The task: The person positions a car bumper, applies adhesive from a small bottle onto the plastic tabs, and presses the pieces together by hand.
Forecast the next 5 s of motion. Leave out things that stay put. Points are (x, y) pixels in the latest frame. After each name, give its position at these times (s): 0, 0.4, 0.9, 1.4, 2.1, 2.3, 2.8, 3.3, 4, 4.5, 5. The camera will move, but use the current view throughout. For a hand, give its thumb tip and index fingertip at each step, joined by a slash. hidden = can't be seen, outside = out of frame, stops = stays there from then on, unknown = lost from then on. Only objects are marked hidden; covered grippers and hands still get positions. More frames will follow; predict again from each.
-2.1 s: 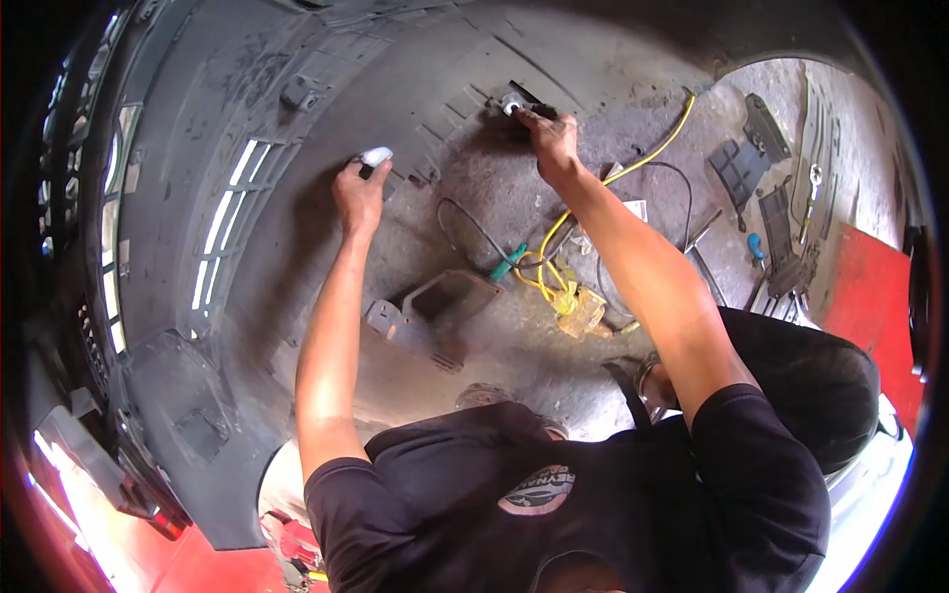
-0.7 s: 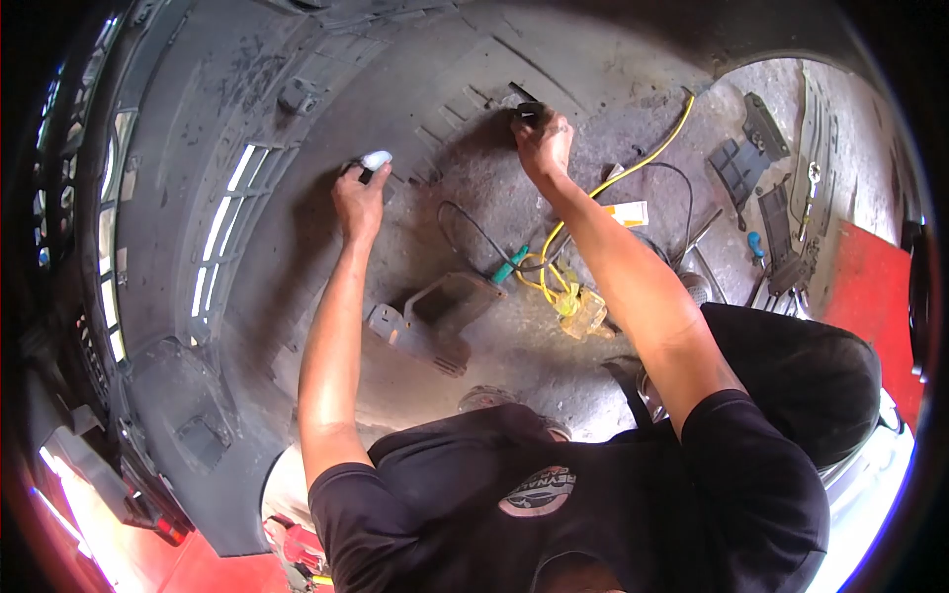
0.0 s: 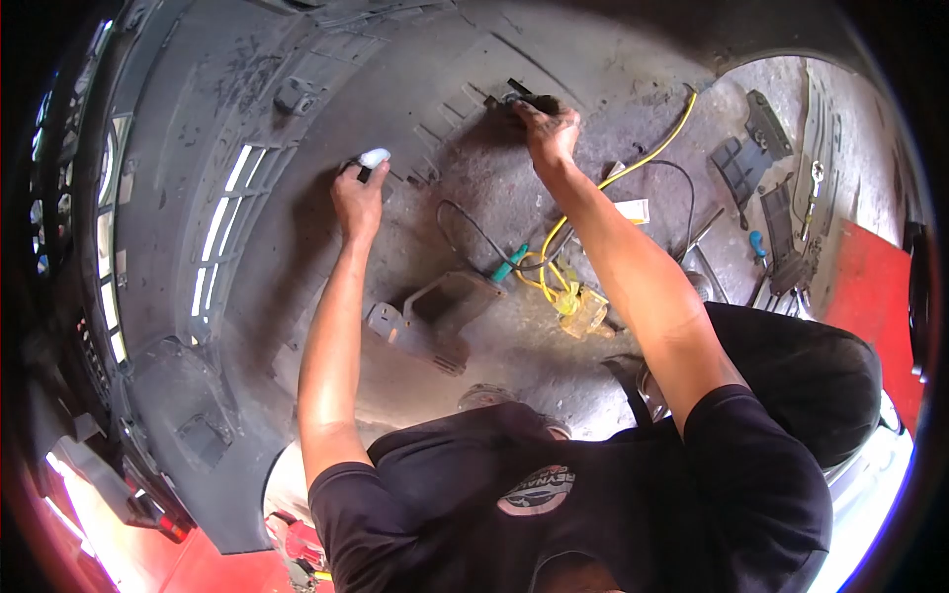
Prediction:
small white glue bottle: (374, 157) (374, 158) (374, 158) (373, 158) (373, 158) (373, 158) (373, 158) (375, 158) (379, 155) (403, 143) (405, 144)
left hand: (386, 164)/(379, 157) (385, 165)/(380, 155) (386, 165)/(380, 155) (385, 165)/(380, 156) (386, 166)/(380, 156) (387, 165)/(381, 155) (385, 165)/(376, 157) (386, 166)/(377, 158) (389, 163)/(377, 155) (412, 154)/(404, 142) (413, 153)/(404, 144)

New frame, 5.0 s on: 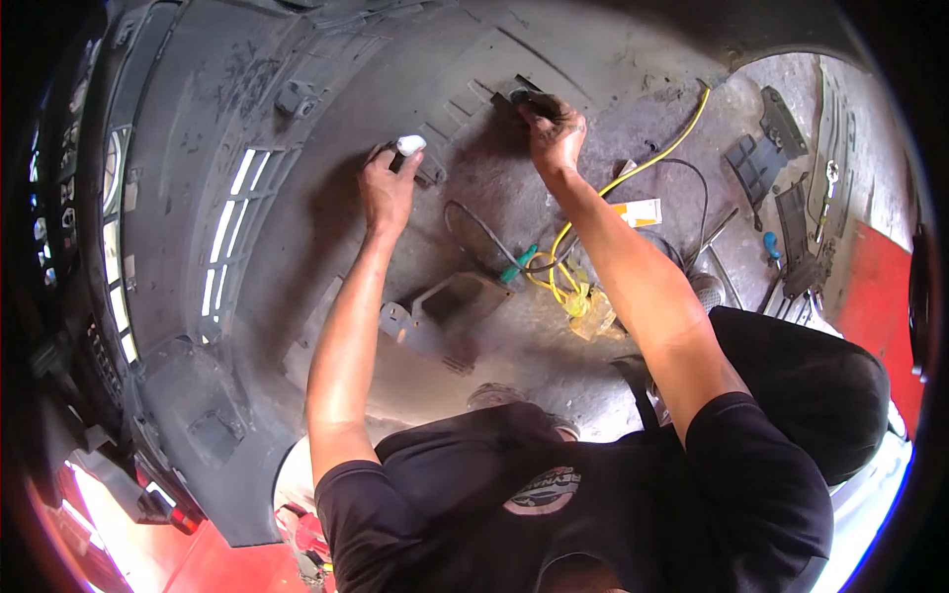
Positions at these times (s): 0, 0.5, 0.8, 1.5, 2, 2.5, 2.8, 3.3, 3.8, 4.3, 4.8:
small white glue bottle: (411, 144) (412, 142) (425, 129) (484, 104) (489, 102) (490, 102) (490, 100) (484, 108) (447, 114) stops
left hand: (419, 153)/(410, 144) (422, 151)/(409, 147) (430, 139)/(416, 127) (473, 117)/(467, 102) (478, 117)/(472, 102) (478, 120)/(473, 102) (478, 120)/(473, 99) (475, 123)/(469, 105) (445, 128)/(431, 111) (445, 132)/(427, 116) (444, 134)/(425, 119)

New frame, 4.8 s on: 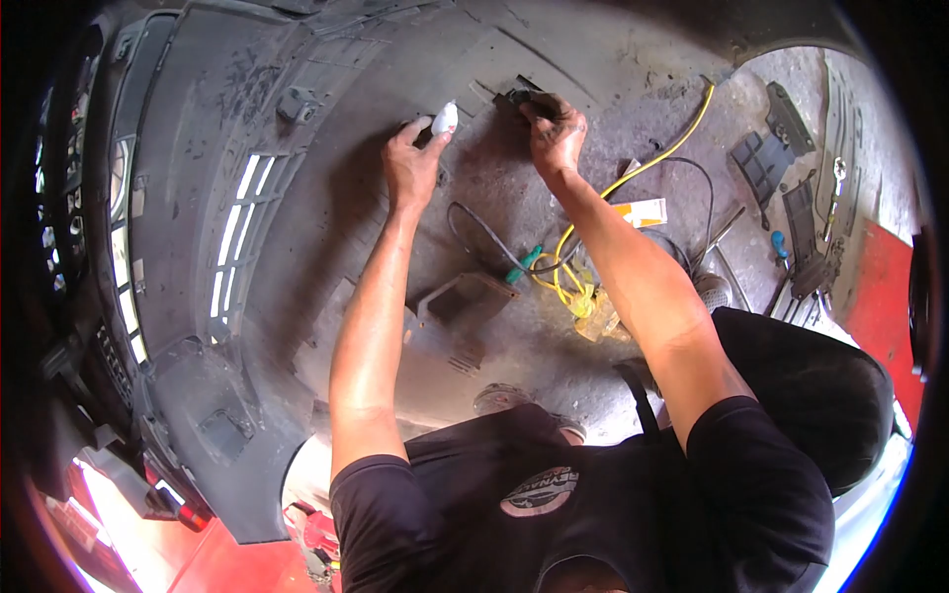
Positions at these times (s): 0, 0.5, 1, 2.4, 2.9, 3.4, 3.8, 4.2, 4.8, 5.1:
small white glue bottle: (445, 120) (473, 101) (488, 101) (500, 95) (497, 97) (459, 104) (432, 120) (434, 122) (435, 123) (421, 119)
left hand: (447, 136)/(427, 121) (470, 114)/(460, 97) (479, 112)/(473, 97) (487, 111)/(483, 96) (483, 116)/(480, 97) (456, 118)/(444, 100) (435, 136)/(415, 123) (438, 137)/(417, 126) (439, 138)/(417, 125) (429, 134)/(413, 120)

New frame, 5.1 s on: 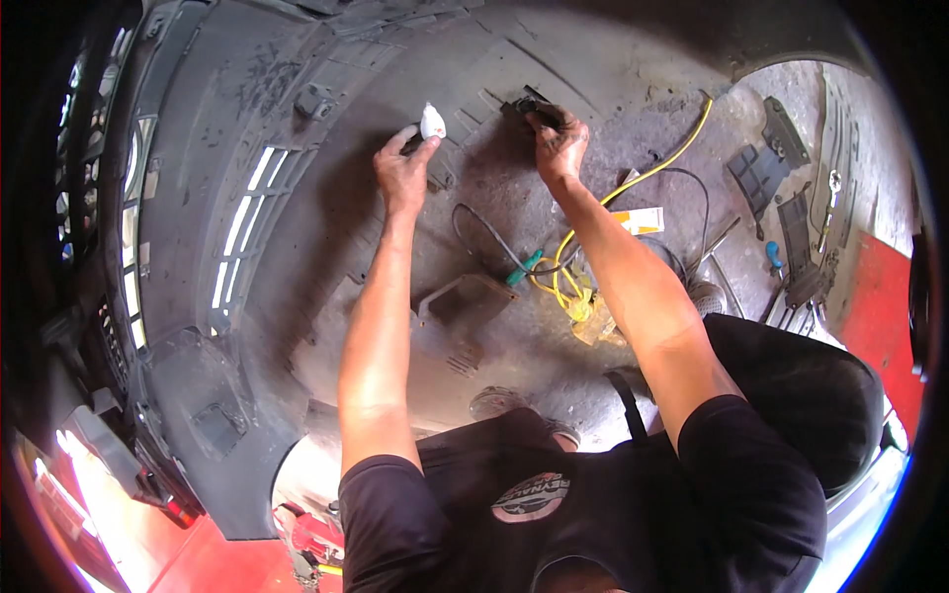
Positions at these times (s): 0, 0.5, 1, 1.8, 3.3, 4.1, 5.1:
small white glue bottle: (432, 123) (421, 174) (413, 194) (405, 197) (680, 351) hidden hidden
left hand: (439, 137)/(424, 124) (427, 193)/(412, 176) (416, 213)/(408, 199) (410, 217)/(400, 203) (673, 378)/(671, 341) unknown
right hand: (533, 120)/(532, 107) (536, 115)/(537, 105) (534, 117)/(535, 107) (538, 112)/(541, 107) (798, 425)/(793, 413) outside unknown

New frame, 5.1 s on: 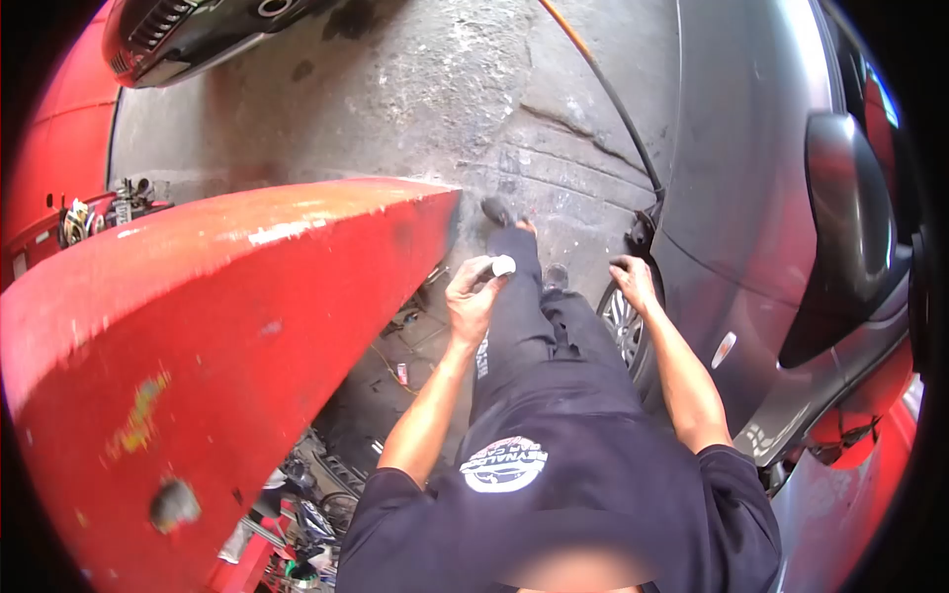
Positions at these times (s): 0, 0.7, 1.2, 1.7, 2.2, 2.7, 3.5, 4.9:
small white glue bottle: (503, 265) (412, 91) (422, 113) (447, 157) (441, 157) (439, 154) (437, 152) (522, 344)
left hand: (506, 279)/(499, 260) (419, 95)/(406, 91) (428, 111)/(420, 115) (452, 154)/(441, 159) (446, 153)/(435, 159) (445, 151)/(433, 157) (442, 149)/(431, 156) (528, 333)/(526, 347)
right hand: (613, 267)/(615, 257) (503, 87)/(496, 83) (450, 112)/(445, 116) (432, 178)/(426, 180) (435, 179)/(431, 181) (434, 180)/(433, 181) (421, 170)/(423, 175) (493, 242)/(495, 236)

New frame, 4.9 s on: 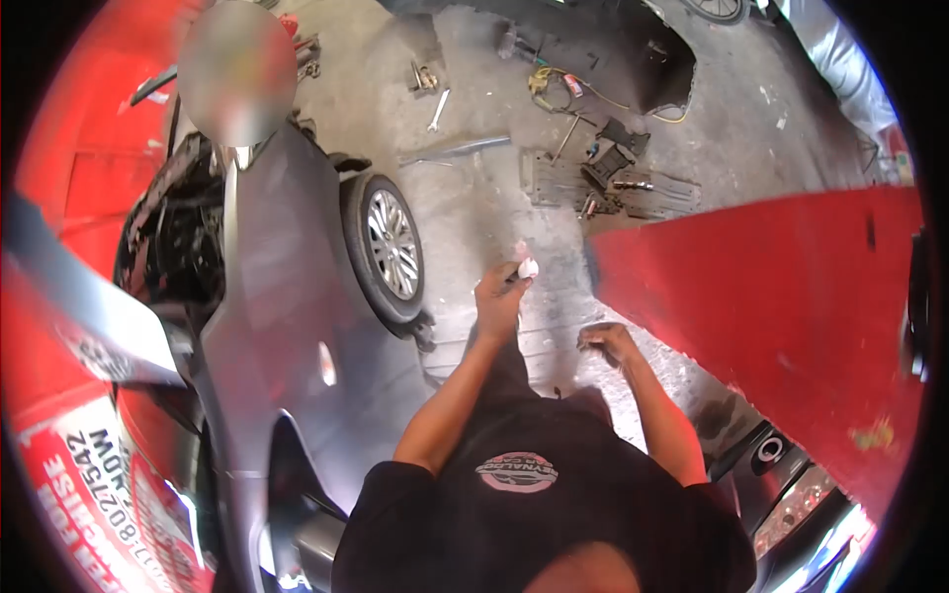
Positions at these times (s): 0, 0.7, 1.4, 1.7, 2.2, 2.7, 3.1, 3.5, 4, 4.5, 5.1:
small white glue bottle: (528, 268) (455, 63) outside outside (567, 9) (573, 9) stops
left hand: (528, 283)/(522, 268) (452, 71)/(453, 59) outside outside (563, 10)/(567, 8) (569, 11)/(573, 8) (568, 9)/(572, 6) stops
right hand: (584, 334)/(582, 335) (572, 121)/(568, 129) (567, 13)/(566, 17) (582, 8)/(581, 12) (600, 62)/(601, 57) stops

